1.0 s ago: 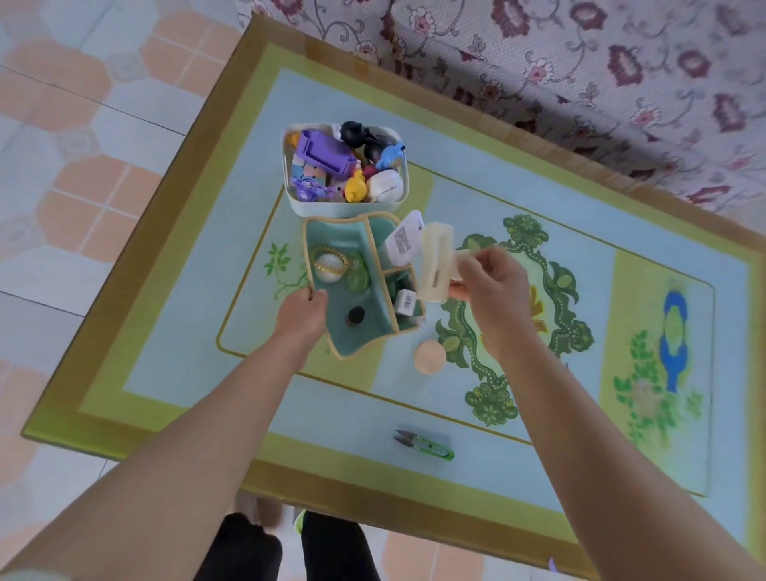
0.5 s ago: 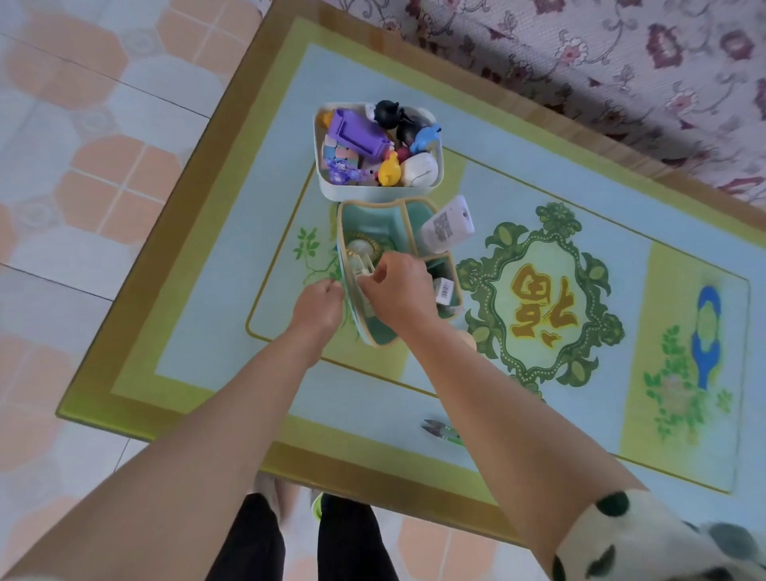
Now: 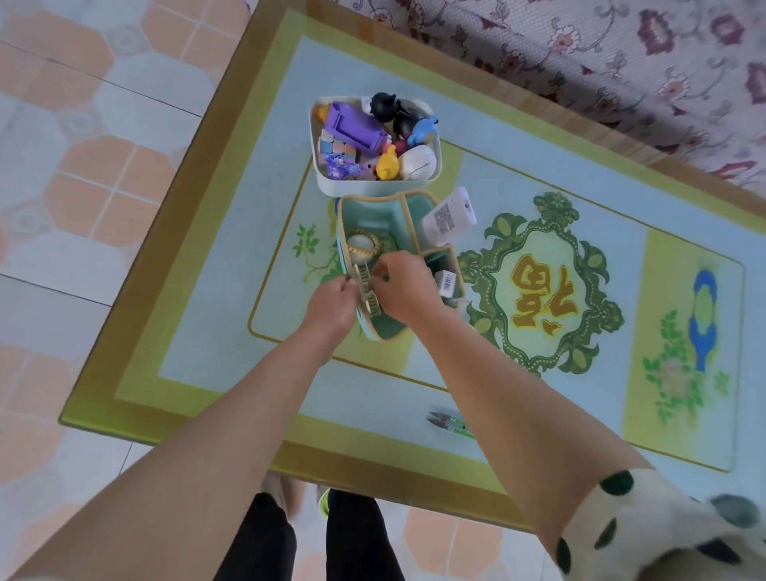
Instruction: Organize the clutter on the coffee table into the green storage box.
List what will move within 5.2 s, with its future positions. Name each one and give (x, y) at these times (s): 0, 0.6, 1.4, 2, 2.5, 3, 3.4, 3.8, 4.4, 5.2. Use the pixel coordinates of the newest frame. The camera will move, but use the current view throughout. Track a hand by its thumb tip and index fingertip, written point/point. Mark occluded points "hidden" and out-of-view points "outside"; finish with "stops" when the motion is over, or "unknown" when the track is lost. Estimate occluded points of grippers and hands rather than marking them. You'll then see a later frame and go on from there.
green thread snips: (452, 424) (452, 424) (471, 362) (374, 291) (376, 309) stops
round peach compact: (471, 339) (471, 339) (471, 339) (471, 339) (467, 338) (463, 338) (484, 317) (408, 250) (364, 254) (151, 210)
left hand: (350, 279)/(363, 295) (362, 292)/(364, 299) (372, 295)/(372, 301) (354, 287)/(362, 304) (348, 283)/(362, 297) (353, 275)/(361, 293) (354, 278)/(360, 294) (358, 284)/(374, 300) (353, 280)/(372, 292) (360, 288)/(368, 286)
right hand: (379, 274)/(380, 280) (477, 414)/(468, 394) (464, 374)/(483, 378) (395, 297)/(391, 296) (436, 287)/(421, 289) (463, 354)/(466, 316) (475, 328)/(486, 294) (413, 268)/(416, 218) (378, 252)/(367, 227) (450, 256)/(443, 262)

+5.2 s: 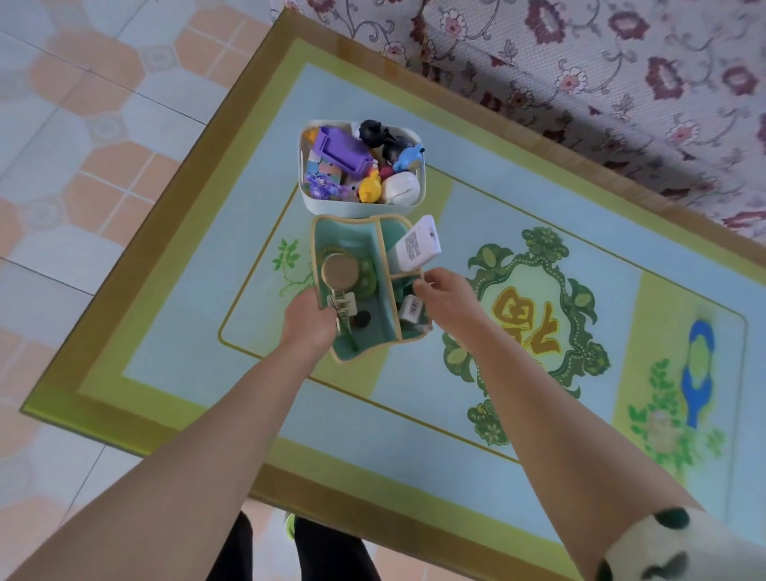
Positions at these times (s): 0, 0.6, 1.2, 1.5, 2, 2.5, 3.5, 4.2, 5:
green divided storage box: (371, 284) (304, 273) (157, 239) (157, 242) (156, 242) (151, 254) stops
white basket of toys: (361, 167) (361, 167) (361, 167) (361, 167) (361, 167) (361, 167) (353, 158) (232, 133) (229, 140)
left hand: (326, 306)/(334, 306) (255, 285)/(259, 285) (90, 239)/(98, 244) (87, 239)/(97, 243) (85, 229)/(97, 231) (137, 148)/(159, 126) (282, 128)/(290, 120) (152, 126)/(169, 133) (159, 136)/(172, 143)
right hand: (419, 282)/(413, 288) (360, 285)/(356, 297) (198, 258)/(193, 268) (193, 266)/(187, 272) (188, 262)/(194, 260) (272, 232)/(260, 234) (354, 196)/(348, 199) (267, 159)/(256, 166) (259, 160)/(252, 172)

